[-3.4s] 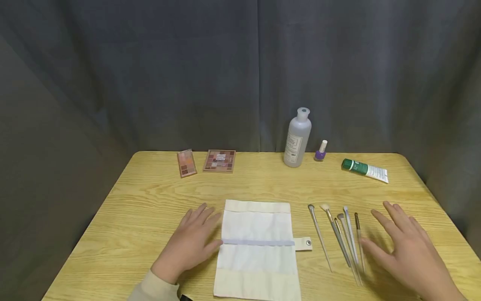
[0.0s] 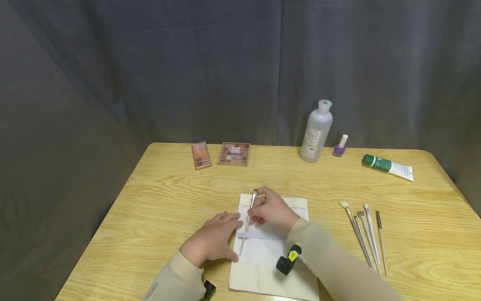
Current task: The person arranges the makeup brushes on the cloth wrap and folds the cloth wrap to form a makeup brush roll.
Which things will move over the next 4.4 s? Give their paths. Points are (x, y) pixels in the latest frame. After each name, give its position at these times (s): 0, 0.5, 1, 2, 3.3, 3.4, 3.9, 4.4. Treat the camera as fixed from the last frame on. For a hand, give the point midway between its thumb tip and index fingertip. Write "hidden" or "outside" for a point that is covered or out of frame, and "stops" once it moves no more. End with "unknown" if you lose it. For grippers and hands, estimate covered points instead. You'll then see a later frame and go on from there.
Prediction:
silver makeup brush with gray bristles: (247, 222) (246, 232) (244, 239) stops
gray-handled fan brush with cream bristles: (356, 231) (356, 231) (356, 231) (356, 231) (356, 233) (354, 232) (345, 218) (329, 204)
right hand: (251, 200) (249, 217) (249, 219) (292, 200) (338, 215) (336, 216) (329, 197) (318, 182)

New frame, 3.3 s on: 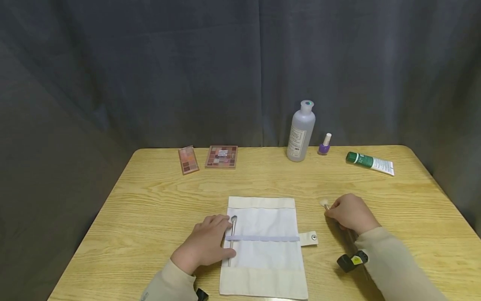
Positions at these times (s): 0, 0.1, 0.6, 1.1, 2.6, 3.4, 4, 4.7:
gray-handled fan brush with cream bristles: (338, 229) (336, 229) (326, 216) (310, 203) (256, 208) (249, 232) (247, 240) (247, 243)
left hand: (236, 233) (235, 233) (239, 235) (240, 235) (240, 237) (240, 238) (241, 234) (246, 236)
right hand: (324, 213) (323, 213) (315, 196) (304, 181) (262, 190) (249, 208) (246, 220) (279, 206)

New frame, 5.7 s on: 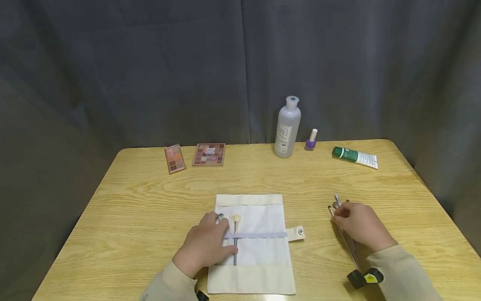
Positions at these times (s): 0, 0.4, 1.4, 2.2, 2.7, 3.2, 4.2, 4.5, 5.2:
thin pale brush with small dark tip: (344, 236) (343, 236) (326, 226) (270, 196) (258, 205) (254, 217) (252, 235) (252, 241) (252, 242)
right hand: (328, 214) (329, 218) (315, 199) (276, 180) (263, 189) (257, 191) (251, 212) (251, 219) (262, 214)

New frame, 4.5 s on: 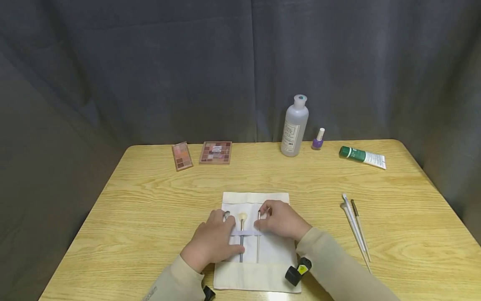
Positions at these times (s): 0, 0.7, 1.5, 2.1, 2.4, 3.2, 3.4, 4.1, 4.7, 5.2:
white-handled brush with angled brown bristles: hidden hidden hidden (358, 236) (357, 236) (352, 235) (348, 235) (303, 204) (282, 199) (273, 211)
right hand: (257, 218) (268, 213) (325, 210) (342, 216) (342, 218) (336, 219) (333, 218) (303, 189) (283, 186) (274, 189)

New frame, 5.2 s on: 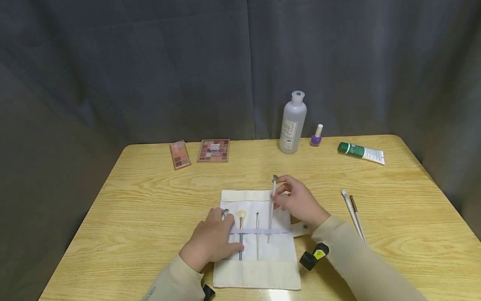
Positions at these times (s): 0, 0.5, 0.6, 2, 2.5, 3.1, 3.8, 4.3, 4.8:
white-handled brush with angled brown bristles: (271, 209) (269, 222) (269, 225) (268, 236) stops
lavender makeup brush: (353, 217) (353, 217) (353, 217) (353, 217) (353, 217) (353, 217) (351, 220) (345, 218) (319, 203)
right hand: (273, 187) (267, 194) (266, 197) (269, 206) (293, 199) (342, 195) (339, 207) (332, 204) (315, 187)

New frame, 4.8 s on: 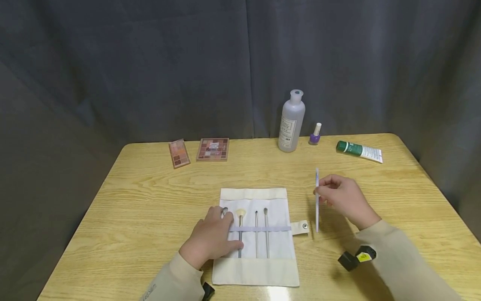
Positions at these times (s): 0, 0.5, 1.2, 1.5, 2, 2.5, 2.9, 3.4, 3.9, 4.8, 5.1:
lavender makeup brush: (317, 201) (289, 192) (279, 203) (277, 213) (277, 226) (277, 235) stops
right hand: (313, 185) (291, 180) (279, 190) (276, 195) (274, 206) (277, 219) (274, 215) (275, 216) (276, 220) (309, 203) (331, 199)

